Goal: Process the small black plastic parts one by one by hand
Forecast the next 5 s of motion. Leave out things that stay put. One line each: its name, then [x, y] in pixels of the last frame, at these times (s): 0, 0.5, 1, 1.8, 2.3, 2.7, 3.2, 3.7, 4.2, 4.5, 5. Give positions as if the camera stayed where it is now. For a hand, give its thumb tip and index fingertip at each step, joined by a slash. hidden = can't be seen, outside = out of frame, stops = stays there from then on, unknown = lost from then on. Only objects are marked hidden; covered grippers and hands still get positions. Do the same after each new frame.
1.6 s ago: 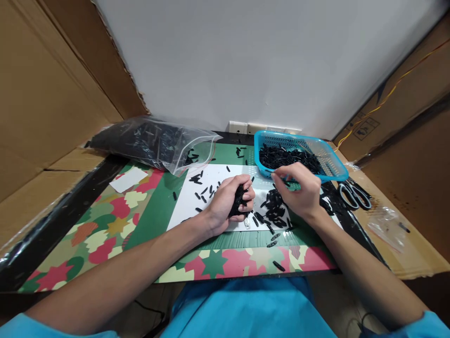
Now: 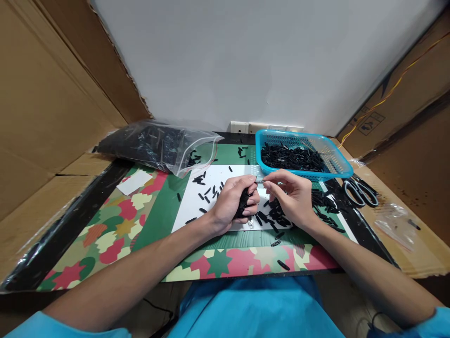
small black plastic part: [259, 181] [260, 181] [259, 182] [261, 186] [265, 190] [264, 189] [263, 189] [263, 190] [263, 190] [263, 190] [264, 193]
left hand: [261, 175]/[250, 192] [261, 176]/[251, 193] [260, 177]/[251, 193] [268, 182]/[254, 199] [273, 186]/[258, 201] [273, 186]/[255, 200] [271, 186]/[252, 200] [271, 189]/[254, 203] [273, 188]/[252, 202] [272, 188]/[253, 202] [272, 197]/[256, 208]
right hand: [265, 182]/[264, 184] [265, 182]/[264, 187] [264, 183]/[263, 188] [268, 188]/[263, 191] [267, 191]/[267, 194] [268, 189]/[268, 194] [267, 189]/[266, 194] [265, 190]/[267, 195] [264, 192]/[267, 190] [266, 192]/[266, 192] [266, 194]/[267, 197]

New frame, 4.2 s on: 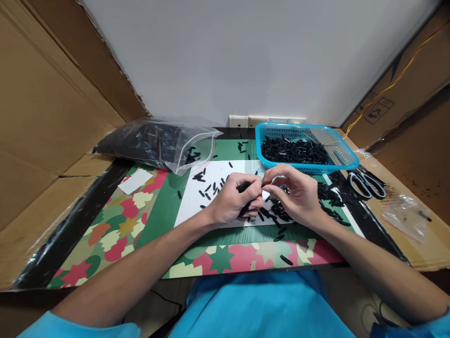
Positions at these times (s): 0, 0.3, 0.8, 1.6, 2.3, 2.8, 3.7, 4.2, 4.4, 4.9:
handful of small black plastic parts: [245, 204] [244, 203] [244, 195] [247, 193] [242, 190] [245, 195] [245, 197] [240, 191] [240, 198] [238, 200]
small black plastic part: [262, 185] [262, 185] [263, 189] [265, 193] [263, 184] [262, 188] [263, 188] [258, 181] [256, 176] hidden
left hand: [272, 183]/[252, 198] [271, 183]/[252, 199] [271, 192]/[256, 204] [272, 190]/[257, 210] [274, 190]/[251, 202] [267, 191]/[260, 209] [268, 190]/[255, 208] [265, 183]/[248, 202] [261, 176]/[244, 196] [257, 174]/[246, 188]
right hand: [263, 187]/[267, 185] [265, 187]/[266, 187] [265, 189]/[266, 192] [264, 189]/[267, 194] [267, 179]/[269, 184] [262, 193]/[264, 198] [264, 193]/[265, 198] [260, 188]/[262, 190] [260, 189]/[257, 179] [282, 162]/[282, 166]

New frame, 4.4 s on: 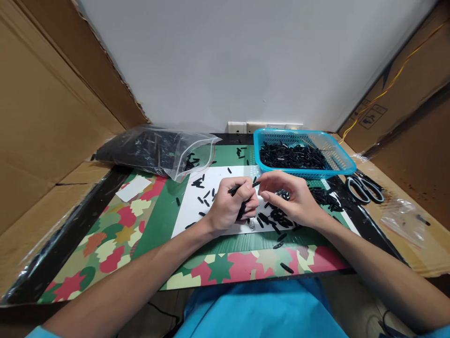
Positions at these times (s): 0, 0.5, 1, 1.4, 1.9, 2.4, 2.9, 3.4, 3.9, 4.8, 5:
handful of small black plastic parts: [240, 205] [238, 207] [246, 206] [240, 206] [242, 207] [240, 206] [239, 205] [245, 214] [242, 211] stops
small black plastic part: hidden hidden hidden [255, 193] [262, 183] [258, 183] [253, 182] hidden hidden hidden hidden
left hand: [261, 183]/[244, 202] [257, 180]/[246, 194] [262, 183]/[253, 194] [259, 185]/[248, 195] [260, 176]/[250, 195] [258, 177]/[247, 193] [255, 175]/[244, 192] [263, 186]/[255, 201] [258, 182]/[248, 197] stops
right hand: [260, 195]/[257, 185] [281, 168]/[281, 172] [250, 204]/[248, 204] [263, 197]/[257, 198] [271, 185]/[267, 186] [262, 199]/[264, 199] [264, 235]/[265, 239] [263, 197]/[258, 200] [265, 188]/[261, 188] [265, 190]/[263, 190] [266, 189]/[265, 191]

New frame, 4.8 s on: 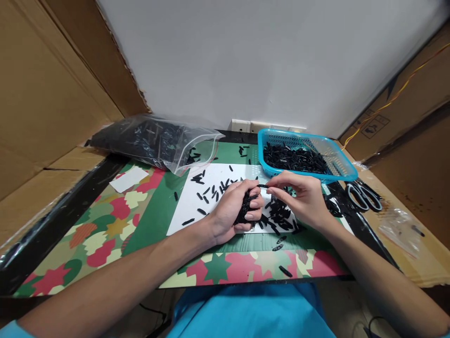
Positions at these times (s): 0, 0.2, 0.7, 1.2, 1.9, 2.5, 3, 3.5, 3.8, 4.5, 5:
left hand: [262, 181]/[251, 196] [264, 181]/[253, 196] [265, 180]/[253, 196] [270, 178]/[256, 196] [277, 183]/[261, 195] [272, 181]/[257, 198] [268, 179]/[252, 194] [273, 178]/[257, 195] [279, 186]/[260, 198] [273, 179]/[256, 198] [269, 177]/[254, 195]
right hand: [268, 189]/[267, 190] [270, 189]/[269, 191] [271, 187]/[270, 190] [271, 187]/[266, 189] [270, 193]/[263, 197] [273, 190]/[267, 196] [279, 182]/[276, 186] [272, 192]/[266, 194] [273, 194]/[266, 197] [273, 193]/[266, 193] [271, 193]/[268, 193]

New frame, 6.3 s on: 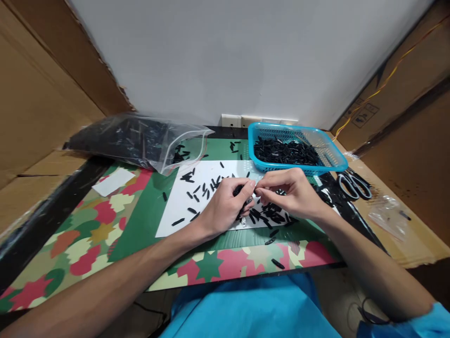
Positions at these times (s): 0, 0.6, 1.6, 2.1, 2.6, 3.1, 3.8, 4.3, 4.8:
handful of small black plastic parts: [242, 201] [239, 201] [244, 210] [251, 224] [253, 234] [254, 236] [252, 237] [254, 237] [251, 232]
small black plastic part: hidden hidden hidden [268, 210] [277, 219] [276, 221] [269, 211] [260, 219] [274, 211]
left hand: [264, 183]/[254, 202] [264, 179]/[246, 198] [259, 184]/[243, 206] [270, 199]/[253, 222] [278, 204]/[261, 224] [278, 205]/[260, 225] [267, 193]/[261, 229] [257, 186]/[261, 232] [271, 205]/[261, 225]
right hand: [257, 190]/[257, 201] [266, 182]/[263, 187] [267, 171]/[264, 176] [274, 225]/[269, 213] [287, 226]/[283, 226] [285, 228]/[278, 230] [278, 219]/[270, 216] [268, 220]/[262, 224] [282, 208]/[280, 211]

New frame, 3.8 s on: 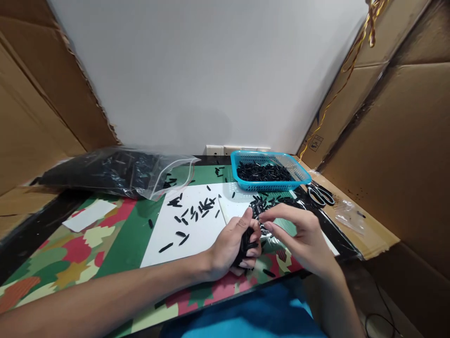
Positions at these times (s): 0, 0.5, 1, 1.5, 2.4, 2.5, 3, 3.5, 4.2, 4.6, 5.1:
small black plastic part: [256, 219] [249, 227] [261, 220] [258, 219] [257, 220] [257, 219] [257, 218] [262, 214] hidden hidden hidden
left hand: [253, 203]/[252, 240] [245, 199]/[252, 244] [258, 216]/[251, 237] [257, 213]/[249, 234] [256, 209]/[249, 233] [256, 210]/[249, 233] [258, 215]/[248, 231] [257, 212]/[250, 233] [258, 212]/[251, 235] [261, 214]/[252, 234] [255, 210]/[250, 231]
right hand: [264, 224]/[257, 223] [256, 227]/[252, 232] [267, 216]/[266, 220] [261, 223]/[262, 221] [261, 221]/[260, 230] [260, 222]/[259, 228] [260, 222]/[258, 224] [269, 214]/[265, 222] [251, 238]/[245, 241] [264, 228]/[258, 231] [263, 224]/[261, 226]

